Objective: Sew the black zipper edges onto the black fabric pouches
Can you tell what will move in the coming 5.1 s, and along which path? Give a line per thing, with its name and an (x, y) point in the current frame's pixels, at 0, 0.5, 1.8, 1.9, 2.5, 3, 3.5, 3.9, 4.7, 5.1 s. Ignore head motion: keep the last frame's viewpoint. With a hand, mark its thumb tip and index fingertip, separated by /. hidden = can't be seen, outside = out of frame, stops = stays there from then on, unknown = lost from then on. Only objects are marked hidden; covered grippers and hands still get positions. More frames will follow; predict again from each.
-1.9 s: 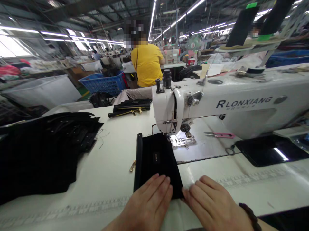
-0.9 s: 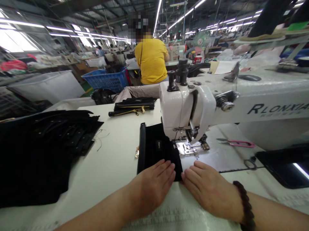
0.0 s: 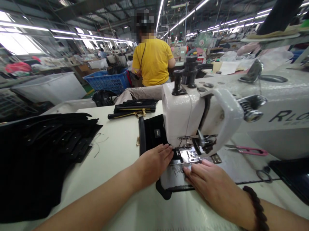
black fabric pouch with zipper: (157, 139) (156, 136) (150, 187) (150, 185) (150, 179) (149, 187) (151, 181) (150, 178) (150, 161) (150, 157)
left hand: (166, 162)/(173, 153) (166, 160)/(172, 150) (183, 199)/(181, 173) (183, 202)/(183, 174) (183, 193)/(181, 173) (182, 205)/(183, 183) (191, 216)/(191, 194) (188, 202)/(188, 190) (176, 179)/(182, 168) (175, 179)/(181, 164)
right hand: (187, 177)/(187, 181) (187, 176)/(187, 181) (200, 193)/(189, 191) (201, 194)/(192, 195) (202, 186)/(189, 186) (213, 205)/(189, 189) (205, 206)/(204, 210) (199, 196)/(199, 202) (195, 174)/(186, 173) (195, 168)/(187, 174)

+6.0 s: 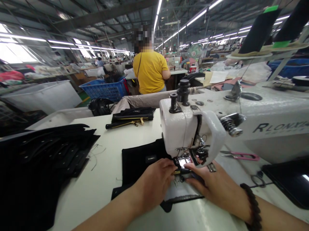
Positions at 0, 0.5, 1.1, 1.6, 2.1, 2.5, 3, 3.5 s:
black fabric pouch with zipper: (149, 166) (149, 165) (149, 164) (149, 162) (148, 162) (148, 159) stops
left hand: (173, 175)/(180, 172) (173, 180)/(179, 176) (173, 184)/(179, 176) (173, 183)/(177, 177) (175, 182)/(177, 178) (174, 174)/(176, 169) (173, 174)/(176, 168) (173, 172)/(177, 167)
right hand: (191, 175)/(186, 168) (194, 176)/(196, 175) (190, 173)/(184, 174) (191, 168)/(183, 175) (191, 169)/(184, 176) (189, 165)/(182, 171) stops

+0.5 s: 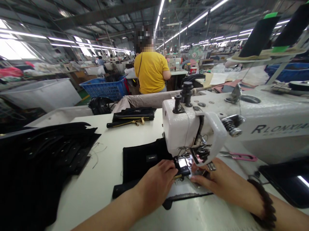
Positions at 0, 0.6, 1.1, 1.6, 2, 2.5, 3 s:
black fabric pouch with zipper: (150, 164) (149, 163) (149, 161) (149, 161) (149, 158) stops
left hand: (173, 179)/(179, 175) (173, 183)/(179, 175) (173, 182)/(177, 176) (175, 181)/(177, 177) (174, 173)/(176, 169) (173, 173)/(176, 167) (173, 171)/(177, 166)
right hand: (194, 175)/(195, 174) (190, 172)/(184, 173) (191, 167)/(183, 174) (191, 168)/(184, 175) (190, 164)/(182, 170) stops

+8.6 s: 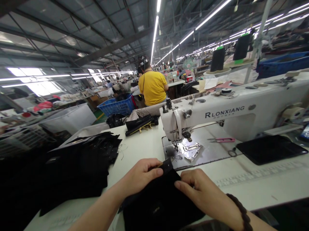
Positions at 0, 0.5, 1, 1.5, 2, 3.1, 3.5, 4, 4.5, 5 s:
black fabric pouch with zipper: (158, 201) (159, 206) (158, 206) (156, 205) (149, 197) (158, 181) (158, 182) (159, 182) (161, 164) (162, 162)
left hand: (164, 171)/(165, 174) (164, 168)/(160, 178) (165, 168)/(162, 176) (166, 167)/(162, 175) (164, 162)/(157, 168) (172, 155)/(171, 160) (173, 156)/(172, 159) (168, 155)/(169, 156) (170, 143)/(175, 140) (174, 142)/(173, 139)
right hand: (176, 183)/(192, 194) (176, 184)/(191, 196) (174, 183)/(191, 194) (172, 183)/(190, 194) (179, 201)/(188, 207) (183, 170)/(178, 171) (185, 176)/(181, 176) (185, 175)/(179, 175) (182, 160)/(178, 160) (183, 161)/(178, 160)

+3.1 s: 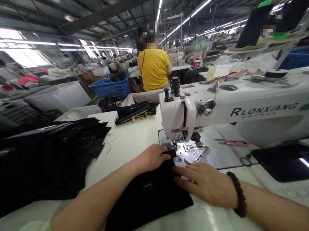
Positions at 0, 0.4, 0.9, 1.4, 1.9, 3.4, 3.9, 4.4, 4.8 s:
black fabric pouch with zipper: (149, 190) (149, 189) (150, 190) (155, 165) (155, 161) (155, 161) (156, 164) stops
left hand: (169, 156)/(167, 161) (171, 156)/(169, 159) (164, 154)/(165, 155) (168, 138)/(174, 135) (173, 137)/(172, 133) unknown
right hand: (184, 182)/(176, 180) (184, 186)/(179, 184) (184, 185)/(176, 182) (181, 163)/(176, 161) (182, 164)/(176, 161) (183, 165)/(176, 163) (185, 169)/(176, 165) (184, 171)/(176, 166) (184, 171)/(176, 167)

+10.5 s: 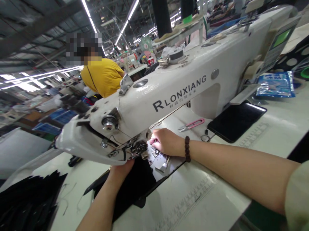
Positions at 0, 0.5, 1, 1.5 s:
right hand: (154, 144)/(155, 147) (157, 169)/(162, 171) (148, 140)/(153, 140) (147, 137)/(154, 141)

